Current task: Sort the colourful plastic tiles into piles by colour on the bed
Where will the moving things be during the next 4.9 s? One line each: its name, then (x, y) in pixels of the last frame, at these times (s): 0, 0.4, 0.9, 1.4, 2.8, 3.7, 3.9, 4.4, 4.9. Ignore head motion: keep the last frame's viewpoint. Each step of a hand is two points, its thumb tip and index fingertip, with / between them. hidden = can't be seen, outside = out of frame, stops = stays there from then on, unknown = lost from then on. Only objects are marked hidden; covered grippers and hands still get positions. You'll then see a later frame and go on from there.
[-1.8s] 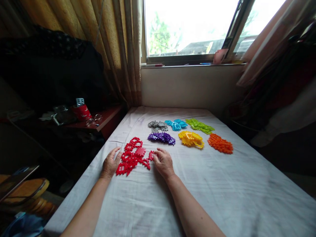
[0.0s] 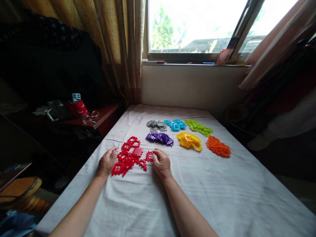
red square window tile: (150, 157) (150, 157) (150, 157) (150, 157) (150, 157) (151, 157) (151, 157) (178, 163) (181, 162)
left hand: (116, 150)/(118, 148) (117, 150)/(118, 148) (116, 150)/(118, 148) (117, 150)/(118, 148) (116, 150)/(118, 147) (116, 149)/(118, 147) (116, 149)/(118, 146) (116, 149)/(118, 146) (138, 146)/(138, 140)
right hand: (154, 154)/(151, 152) (154, 155)/(151, 152) (154, 155)/(150, 152) (154, 155)/(150, 153) (153, 156)/(150, 153) (151, 161)/(149, 152) (152, 160)/(152, 152) (177, 162)/(179, 156) (143, 166)/(144, 160)

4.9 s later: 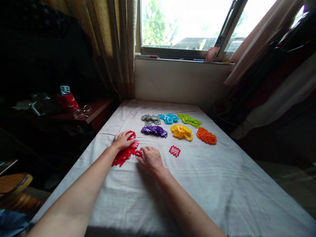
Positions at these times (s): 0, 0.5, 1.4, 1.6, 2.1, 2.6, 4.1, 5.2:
red triangle tile: (139, 153) (162, 151) (171, 146) (171, 146) (171, 147) (170, 147) (170, 146) hidden
red square frame tile: (131, 135) (132, 140) (140, 151) (140, 151) (140, 151) (140, 151) (140, 151) (175, 144)
solid red square tile: (134, 145) (134, 150) (135, 162) stops
left hand: (134, 139)/(133, 134) (129, 146)/(130, 141) (115, 140)/(117, 140) (111, 138)/(113, 139) (109, 137)/(112, 139) (112, 138)/(114, 140) (121, 139)/(122, 140) (114, 136)/(117, 138)
right hand: (139, 157)/(140, 152) (167, 155)/(165, 154) (173, 150)/(171, 149) (173, 150)/(171, 148) (173, 151)/(170, 148) (173, 151)/(170, 148) (170, 145)/(169, 142) (174, 147)/(176, 143)

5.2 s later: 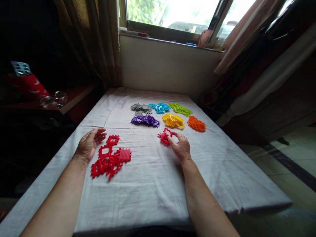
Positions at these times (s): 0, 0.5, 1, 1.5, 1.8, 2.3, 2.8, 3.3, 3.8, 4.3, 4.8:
solid red square tile: (125, 155) (125, 155) (124, 155) (159, 136) (160, 136) (160, 138) (160, 138) (160, 138) (160, 138) (160, 138) hidden
red triangle tile: hidden hidden hidden (122, 154) (122, 154) (122, 154) (146, 135) (168, 136) hidden hidden hidden
red square window tile: (113, 140) (113, 140) (113, 140) (113, 140) (113, 140) (113, 140) (113, 140) (116, 141) (123, 144) (128, 143) (164, 134)
left hand: (98, 128)/(101, 130) (99, 130)/(102, 131) (101, 130)/(105, 131) (100, 130)/(104, 131) (101, 130)/(105, 131) (102, 130)/(106, 131) (102, 130)/(106, 131) (107, 133)/(110, 133) (107, 130)/(112, 131) (91, 126)/(97, 128) (93, 127)/(99, 128)
right hand: (166, 136)/(168, 133) (166, 138)/(167, 135) (127, 163)/(125, 153) (159, 139)/(161, 133) (159, 139)/(161, 134) (126, 160)/(127, 154) (151, 141)/(151, 141) (175, 137)/(175, 139) (146, 143)/(144, 140) (131, 147)/(131, 141) (165, 138)/(167, 133)

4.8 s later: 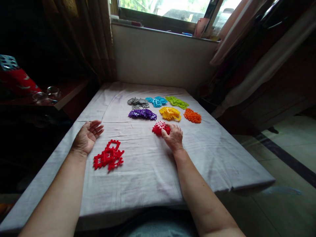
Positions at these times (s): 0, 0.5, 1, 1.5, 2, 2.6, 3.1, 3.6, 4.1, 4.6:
red triangle tile: hidden (116, 163) (125, 152) (133, 142) (149, 133) (168, 132) (169, 134) (169, 134) hidden hidden
red cut-out tile: (110, 155) (110, 155) (110, 155) (110, 155) (110, 155) (110, 155) (110, 155) (127, 139) (169, 128) (167, 129)
red square frame tile: (113, 145) (113, 145) (109, 148) (129, 132) stops
red square window tile: (100, 161) (100, 161) (101, 158) (114, 142) stops
right hand: (162, 130)/(163, 125) (154, 132)/(154, 129) (102, 164)/(100, 155) (135, 143)/(136, 137) (149, 137)/(151, 129) (168, 135)/(169, 128) (142, 141)/(140, 135) (129, 143)/(128, 142) (173, 130)/(173, 129) (170, 131)/(169, 131)

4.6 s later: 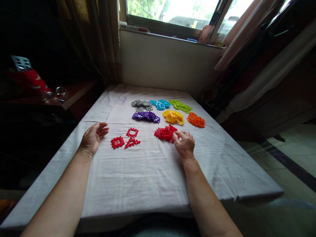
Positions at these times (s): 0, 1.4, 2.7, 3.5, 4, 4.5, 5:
red triangle tile: (132, 143) (172, 129) hidden hidden hidden hidden hidden
red square frame tile: (132, 133) (132, 133) (170, 129) hidden hidden hidden hidden
red square window tile: (118, 142) (118, 142) (118, 142) (117, 143) (156, 133) hidden hidden
pile of red tiles: hidden hidden hidden (167, 134) (169, 134) (186, 137) (184, 136)
right hand: (173, 134)/(172, 134) (175, 132)/(175, 134) (169, 133)/(172, 128) (114, 148)/(114, 140) (151, 135)/(153, 129) (167, 133)/(170, 131) (193, 126)/(190, 124)

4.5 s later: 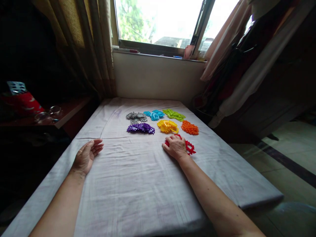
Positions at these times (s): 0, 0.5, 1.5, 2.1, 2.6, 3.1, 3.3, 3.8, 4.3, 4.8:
pile of red tiles: (182, 146) (180, 146) (171, 151) (171, 151) (171, 151) (171, 151) (171, 151) (171, 151) (140, 146) (140, 145)
pile of orange tiles: (190, 128) (190, 128) (188, 128) (161, 132) (158, 138) (158, 138) (158, 138) (158, 138) (138, 132) (129, 143)
pile of yellow tiles: (168, 127) (168, 127) (168, 127) (149, 129) (145, 135) stops
pile of lime green tiles: (174, 115) (174, 115) (174, 115) (174, 115) (171, 115) (149, 119) (134, 121) stops
pile of light blue tiles: (154, 115) (154, 115) (154, 115) (154, 115) (154, 115) (137, 115) (128, 116) (134, 112) stops
pile of purple tiles: (141, 128) (141, 128) (141, 128) (141, 128) (141, 128) (141, 128) (141, 128) (141, 128) (124, 136) (124, 135)
pile of grey tiles: (136, 117) (136, 117) (136, 117) (136, 117) (136, 117) (123, 117) (116, 117) stops
left hand: (94, 141)/(97, 141) (93, 141)/(96, 141) (109, 141)/(107, 138) (107, 142)/(104, 137) (106, 145)/(104, 136) (107, 144)/(105, 135) (108, 143)/(105, 134) (112, 139)/(109, 133) (128, 140)/(124, 133) (128, 151)/(121, 135)
right hand: (163, 144)/(166, 142) (187, 135)/(185, 133) (191, 123)/(190, 123) (161, 116)/(158, 115) (173, 111)/(174, 111) unknown

